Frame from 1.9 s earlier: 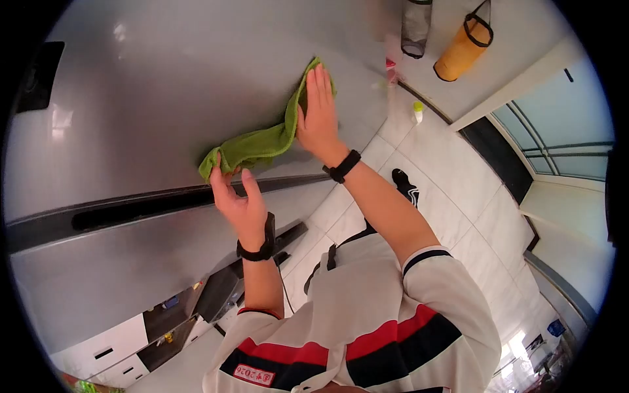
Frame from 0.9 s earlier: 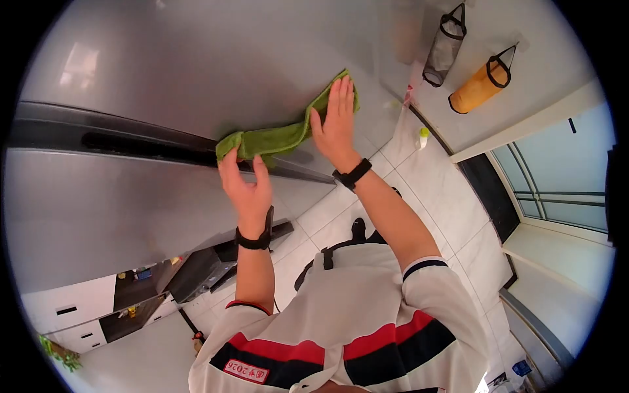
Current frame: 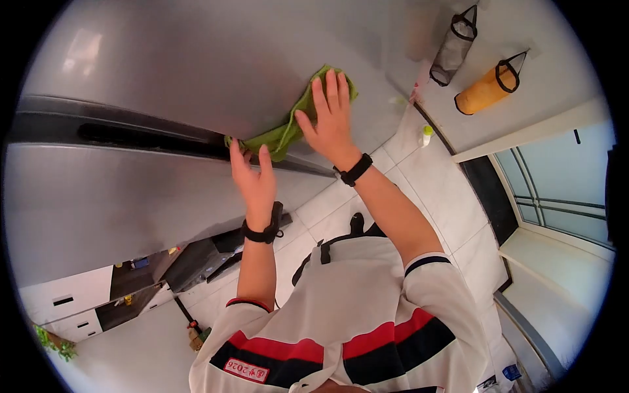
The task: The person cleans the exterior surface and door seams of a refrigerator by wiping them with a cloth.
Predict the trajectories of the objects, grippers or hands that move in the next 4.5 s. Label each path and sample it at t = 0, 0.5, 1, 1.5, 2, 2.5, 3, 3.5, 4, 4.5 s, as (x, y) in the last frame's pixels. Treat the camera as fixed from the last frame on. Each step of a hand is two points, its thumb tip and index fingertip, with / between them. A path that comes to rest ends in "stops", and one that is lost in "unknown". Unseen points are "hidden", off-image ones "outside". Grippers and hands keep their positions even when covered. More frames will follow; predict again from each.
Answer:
green cleaning cloth: (288, 131) (273, 137) (268, 132) (285, 152) (271, 132) (265, 134) (287, 140) (287, 120) (275, 132) (216, 161)
left hand: (262, 149)/(235, 134) (232, 154)/(203, 142) (241, 144)/(208, 126) (267, 153)/(236, 132) (268, 158)/(243, 136) (265, 156)/(238, 134) (269, 144)/(243, 121) (273, 130)/(250, 105) (252, 139)/(224, 117) (190, 189)/(153, 179)
right hand: (297, 113)/(313, 80) (287, 104)/(293, 71) (266, 90)/(266, 52) (292, 119)/(294, 90) (282, 134)/(262, 113) (275, 117)/(262, 84) (311, 111)/(307, 74) (305, 114)/(293, 81) (304, 117)/(285, 83) (249, 83)/(237, 43)

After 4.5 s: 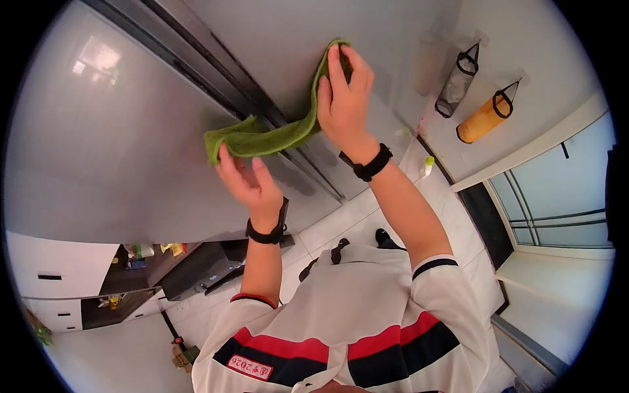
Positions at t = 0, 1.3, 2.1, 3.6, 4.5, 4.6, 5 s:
green cleaning cloth: (293, 134) (356, 113) (378, 110) (410, 91) (382, 118) (381, 119) (347, 127)
left hand: (255, 159)/(219, 143) (334, 131)/(317, 109) (360, 120)/(347, 95) (377, 100)/(372, 75) (368, 123)/(365, 98) (360, 126)/(356, 99) (309, 144)/(288, 122)
right hand: (328, 80)/(334, 47) (371, 93)/(390, 75) (385, 97)/(409, 84) (423, 65)/(436, 51) (400, 118)/(411, 109) (400, 110)/(414, 99) (368, 97)/(380, 73)

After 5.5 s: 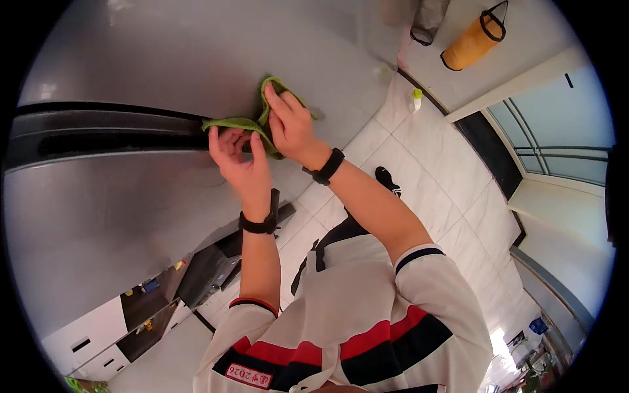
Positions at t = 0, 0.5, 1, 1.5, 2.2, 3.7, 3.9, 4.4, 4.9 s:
green cleaning cloth: (261, 126) (271, 125) (292, 115) (293, 113) (280, 111) (292, 122) (294, 124) (293, 127) (291, 130)
left hand: (254, 135)/(211, 124) (260, 138)/(229, 123) (263, 138)/(233, 122) (260, 137)/(229, 120) (263, 138)/(236, 118) (264, 147)/(225, 136) (262, 150)/(228, 135) (257, 150)/(232, 133) (256, 152)/(232, 134)
right hand: (274, 111)/(266, 83) (288, 113)/(282, 87) (310, 89)/(320, 60) (306, 93)/(317, 59) (291, 83)/(288, 53) (319, 106)/(338, 82) (305, 98)/(318, 68) (308, 114)/(309, 84) (305, 103)/(310, 72)

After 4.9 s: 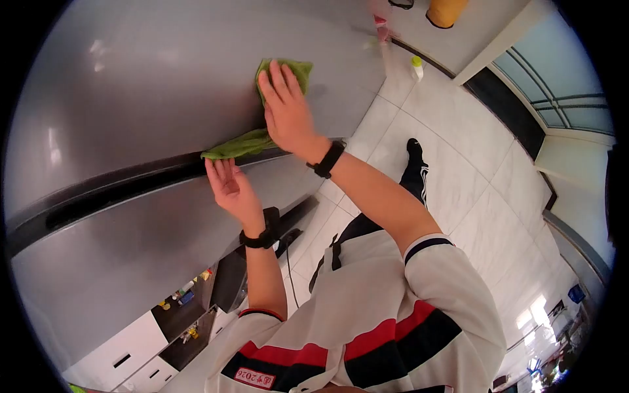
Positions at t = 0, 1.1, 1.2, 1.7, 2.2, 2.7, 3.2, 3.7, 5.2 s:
green cleaning cloth: (259, 139) (266, 125) (266, 128) (266, 128) (282, 111) (303, 73) (257, 109) (217, 143) (321, 17)
left hand: (233, 168)/(206, 157) (233, 167)/(206, 155) (233, 167)/(206, 156) (239, 170)/(209, 157) (254, 140)/(223, 122) (278, 108)/(246, 88) (240, 142)/(198, 130) (209, 175)/(167, 167) (301, 42)/(270, 20)
right hand: (269, 106)/(260, 76) (298, 86)/(309, 54) (295, 94)/(302, 61) (288, 96)/(290, 61) (298, 87)/(298, 51) (325, 51)/(334, 21) (278, 109)/(258, 77) (234, 115)/(208, 86) outside

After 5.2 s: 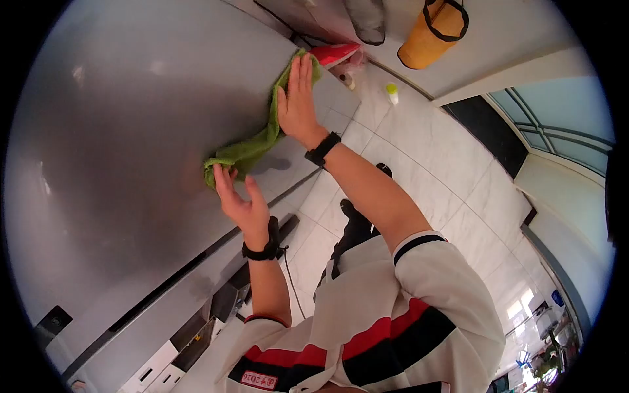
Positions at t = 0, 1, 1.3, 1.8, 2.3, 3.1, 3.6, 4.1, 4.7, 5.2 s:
green cleaning cloth: (263, 140) (228, 180) (236, 187) (208, 258) (219, 248) (225, 258) (215, 262) (200, 279) (204, 278) (186, 288)
left hand: (246, 178)/(215, 163) (192, 233)/(166, 239) (204, 231)/(194, 232) (192, 277)/(186, 276) (202, 274)/(194, 276) (201, 278)/(197, 271) (197, 283)/(187, 279) (189, 295)/(176, 292) (183, 294)/(170, 291) (177, 298)/(166, 295)
right hand: (277, 88)/(298, 57) (253, 135)/(265, 99) (266, 142)/(286, 113) (189, 233)/(182, 213) (223, 223)/(229, 197) (224, 232)/(215, 218) (217, 235)/(199, 231) (190, 247)/(157, 252) (208, 246)/(178, 247) (175, 262)/(142, 266)

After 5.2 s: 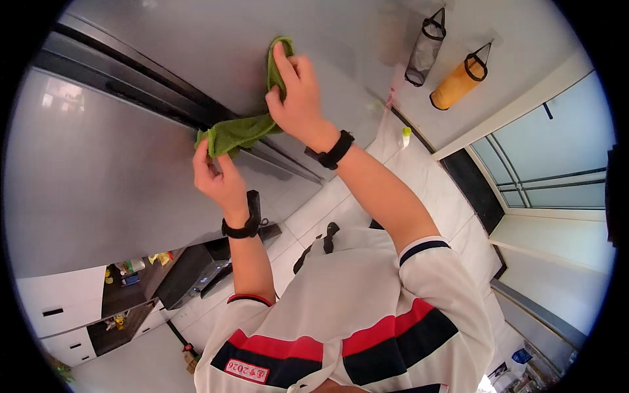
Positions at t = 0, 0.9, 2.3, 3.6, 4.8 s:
green cleaning cloth: (259, 125) (242, 143) (280, 135) (254, 153) (288, 143)
left hand: (218, 147)/(205, 136) (181, 187)/(172, 183) (222, 161)/(215, 155) (209, 169)/(203, 158) (235, 159)/(229, 149)
right hand: (278, 88)/(276, 47) (286, 91)/(299, 61) (288, 107)/(299, 81) (261, 113)/(264, 83) (316, 120)/(334, 96)

